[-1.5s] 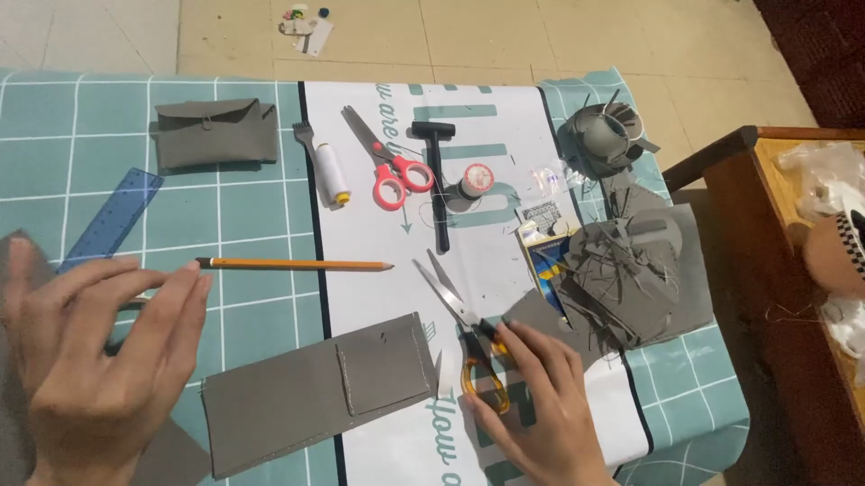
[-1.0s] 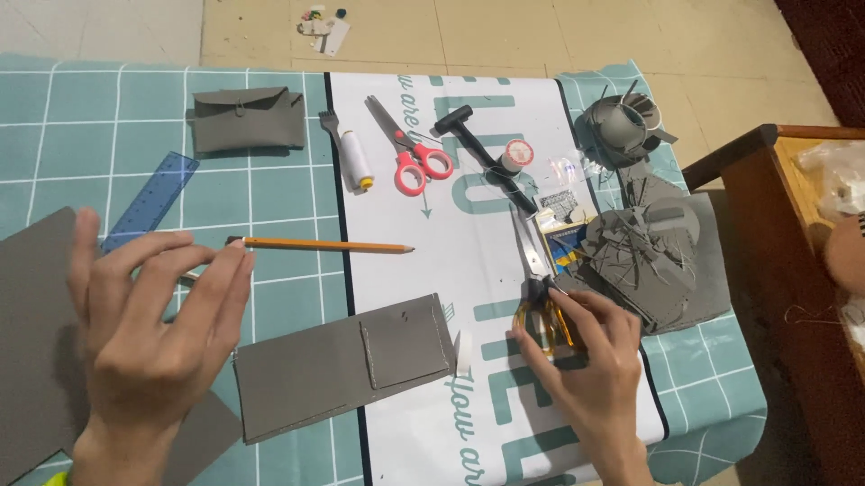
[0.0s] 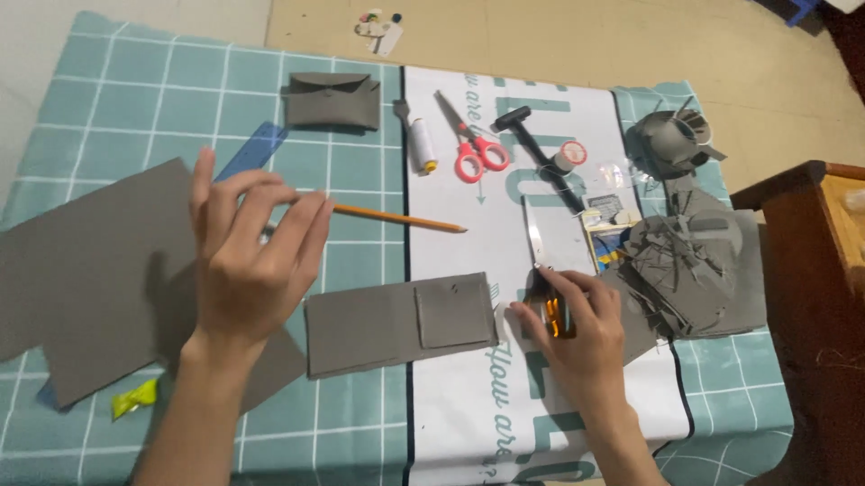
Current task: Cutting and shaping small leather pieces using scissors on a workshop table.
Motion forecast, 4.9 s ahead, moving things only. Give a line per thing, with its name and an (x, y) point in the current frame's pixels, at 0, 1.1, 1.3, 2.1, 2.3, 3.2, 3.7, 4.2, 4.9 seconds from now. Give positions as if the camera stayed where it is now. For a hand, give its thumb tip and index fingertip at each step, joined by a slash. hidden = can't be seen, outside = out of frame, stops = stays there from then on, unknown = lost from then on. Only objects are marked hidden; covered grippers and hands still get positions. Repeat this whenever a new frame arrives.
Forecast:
left hand: (322, 189)/(316, 204) (301, 430)/(287, 372) (328, 415)/(318, 352) (337, 409)/(330, 345) (338, 413)/(329, 347) (337, 409)/(327, 346) (100, 398)/(100, 400) (38, 381)/outside (4, 284)/outside
right hand: (518, 311)/(543, 272) (527, 308)/(525, 296) (429, 369)/(421, 341) (385, 381)/(380, 333) (377, 384)/(376, 333) (380, 385)/(378, 318) (416, 356)/(416, 323) (518, 305)/(524, 288) (544, 321)/(563, 298)

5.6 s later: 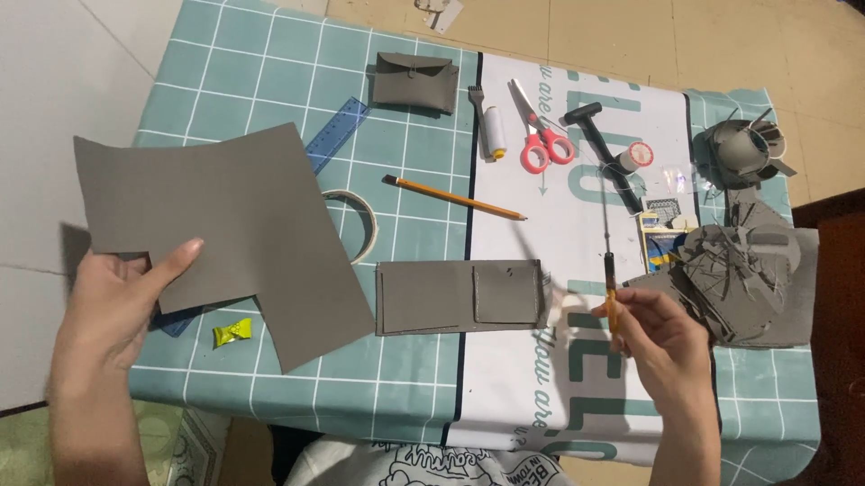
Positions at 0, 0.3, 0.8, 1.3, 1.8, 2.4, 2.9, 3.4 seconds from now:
orange-handled scissors: (608, 263) (601, 269) (589, 277) (577, 274) (575, 273) (590, 289) (607, 298) (654, 302)
large gray leather sheet: (227, 223) (226, 222) (237, 220) (210, 210) (147, 227) (157, 238) (171, 259) (160, 259)
left hand: (194, 245)/(162, 205) (188, 244)/(189, 250) (205, 249)/(183, 227) (193, 266)/(166, 259) (113, 299)/(98, 318) (178, 297)/(204, 255) (145, 337)/(138, 265) (170, 343)/(160, 266)
right hand: (617, 310)/(611, 301) (590, 331)/(585, 319) (571, 317)/(553, 326) (559, 318)/(546, 318) (551, 319)/(546, 318) (603, 355)/(553, 338) (638, 384)/(527, 332) (671, 386)/(578, 331)

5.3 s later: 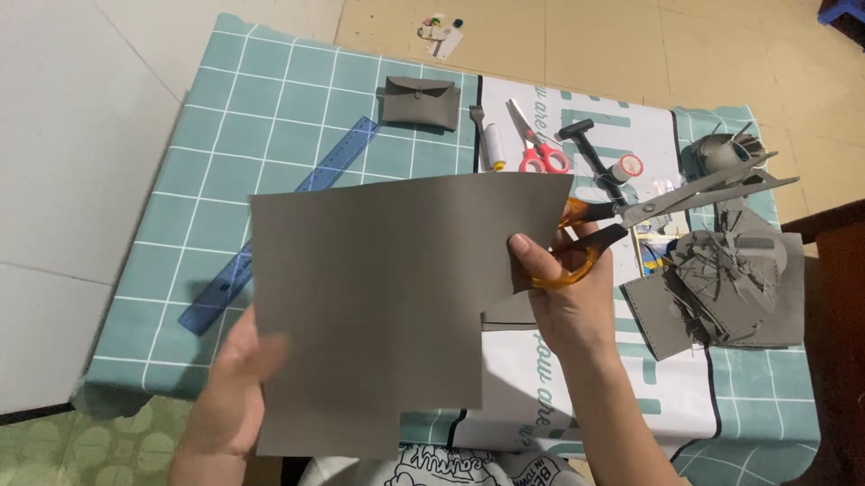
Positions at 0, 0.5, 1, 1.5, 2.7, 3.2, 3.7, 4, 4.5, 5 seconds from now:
orange-handled scissors: (630, 215) (656, 206) (634, 270) (506, 393) (444, 391) (448, 388) (452, 394) (454, 401) (461, 403) (463, 388)
large gray leather sheet: (385, 297) (390, 262) (352, 229) (331, 228) (393, 254) (383, 248) (384, 242) (382, 243) (391, 252) (397, 253)
left hand: (264, 330)/(299, 277) (323, 287)/(321, 285) (281, 264)/(276, 248) (268, 264)/(263, 250) (318, 304)/(311, 284) (320, 297)/(318, 287) (319, 302)/(312, 289) (315, 301)/(309, 284) (326, 315)/(322, 300) (331, 317)/(323, 300)
right hand: (518, 239)/(542, 204) (553, 218)/(577, 200) (659, 351)/(538, 323) (521, 437)/(477, 455) (434, 423)/(415, 424) (446, 416)/(441, 426) (444, 422)/(449, 428) (439, 422)/(454, 434) (443, 427)/(453, 432) (457, 438)/(476, 430)

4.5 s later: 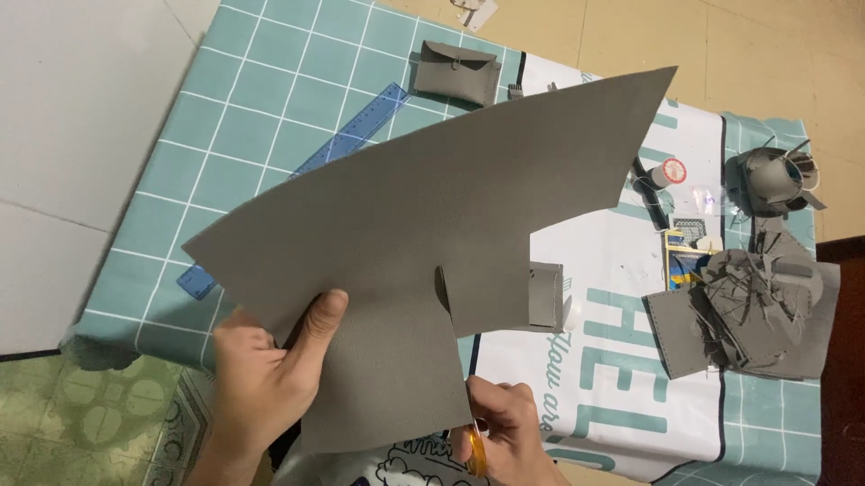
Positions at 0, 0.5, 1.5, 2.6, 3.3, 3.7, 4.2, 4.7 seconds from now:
orange-handled scissors: (469, 405) (472, 390) (505, 402) (750, 208) (566, 358) (549, 319) (552, 302) (546, 304)
large gray leather sheet: (416, 240) (422, 241) (344, 210) (508, 148) (541, 176) (532, 171) stops
left hand: (340, 301)/(335, 284) (345, 304)/(337, 283) (308, 233)/(322, 216) (476, 209)/(484, 163) (515, 207)/(503, 188) (507, 223)/(498, 193) (509, 227)/(502, 196) (509, 229)/(503, 196)
right hand: (449, 430)/(456, 433) (464, 445)/(479, 432) (517, 423)/(500, 405) (648, 240)/(649, 206) (601, 378)/(566, 415) (568, 327)/(540, 390) (570, 313)/(535, 375) (562, 320)/(529, 374)

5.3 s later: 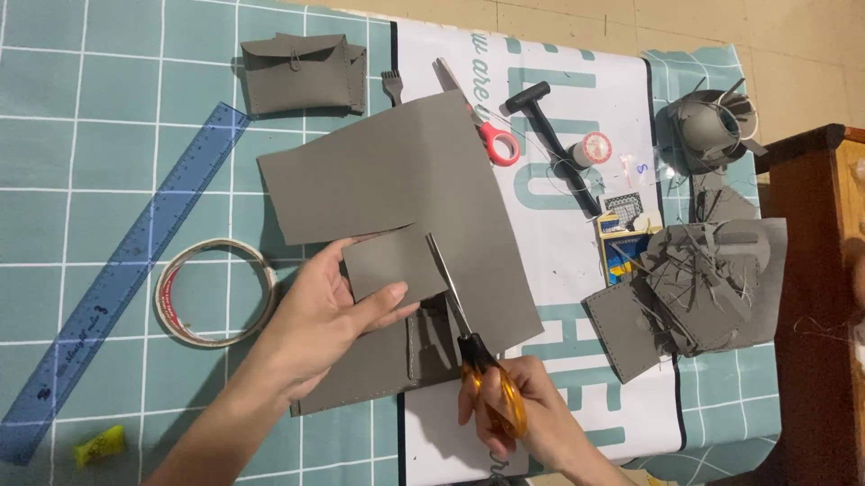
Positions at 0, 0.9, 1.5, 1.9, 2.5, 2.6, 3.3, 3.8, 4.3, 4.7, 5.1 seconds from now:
orange-handled scissors: (469, 337) (469, 329) (470, 327) (469, 325) (567, 317) (575, 324) (505, 383) (549, 367) (652, 254) (616, 230) (624, 231)
large gray leather sheet: (412, 189) (405, 191) (399, 193) (400, 188) (399, 218) stops
small gray leather rectangle: hidden (396, 268) (399, 269) (398, 268) (374, 279) (363, 292) (368, 443) (398, 377) (440, 238) (430, 208) (433, 221)
small gray leather rectangle: (359, 367) (359, 367) (359, 367) (359, 367) (359, 367) (359, 367) (359, 367) (338, 370) (367, 274) (364, 190) (361, 199)
left hand: (399, 287)/(393, 233) (404, 291)/(399, 232) (404, 292)/(402, 232) (407, 290)/(407, 230) (382, 294)/(374, 265) (363, 305)/(363, 278) (370, 428)/(368, 409) (335, 382)/(312, 355) (353, 221)/(383, 189) (375, 227)/(399, 206) (397, 252)/(378, 283)
right hand: (480, 365)/(473, 429) (479, 362)/(475, 419) (482, 361)/(477, 414) (479, 359)/(478, 418) (580, 393)/(489, 378) (585, 403)/(488, 381) (448, 383)/(439, 389) (439, 385)/(478, 390) (479, 248)/(537, 259) (471, 224)/(512, 226) (480, 231)/(515, 228)

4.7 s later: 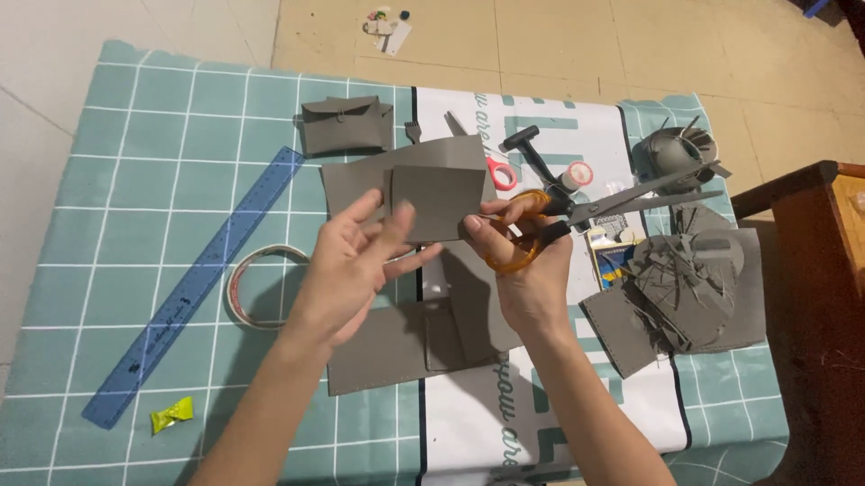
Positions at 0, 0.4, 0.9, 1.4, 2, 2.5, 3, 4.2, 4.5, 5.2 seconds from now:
orange-handled scissors: (581, 213) (587, 213) (589, 218) (609, 212) (619, 202) (554, 213) (561, 206) (580, 216) stops
small gray leather rectangle: (438, 204) (440, 209) (440, 213) (438, 205) (487, 220) (440, 260) (442, 261) (448, 249) (447, 250) (443, 263)
small gray leather rectangle: (388, 193) (386, 198) (382, 205) (378, 213) (404, 221) (407, 277) hidden hidden hidden hidden
left hand: (397, 206)/(414, 201) (412, 228)/(399, 251) (434, 230)/(434, 228) (427, 230)/(411, 213) (388, 226)/(398, 224) (409, 230)/(426, 240) (434, 241)/(440, 250) (412, 250)/(428, 235) (410, 251)/(428, 237) (435, 253)/(441, 230)
right hand: (469, 214)/(502, 217) (477, 220)/(505, 219) (476, 227)/(505, 221) (495, 210)/(526, 212) (503, 221)/(520, 207) (457, 252)/(473, 230) (466, 241)/(479, 229) (469, 231)/(483, 224) (471, 231)/(483, 224) (463, 243)/(477, 237)

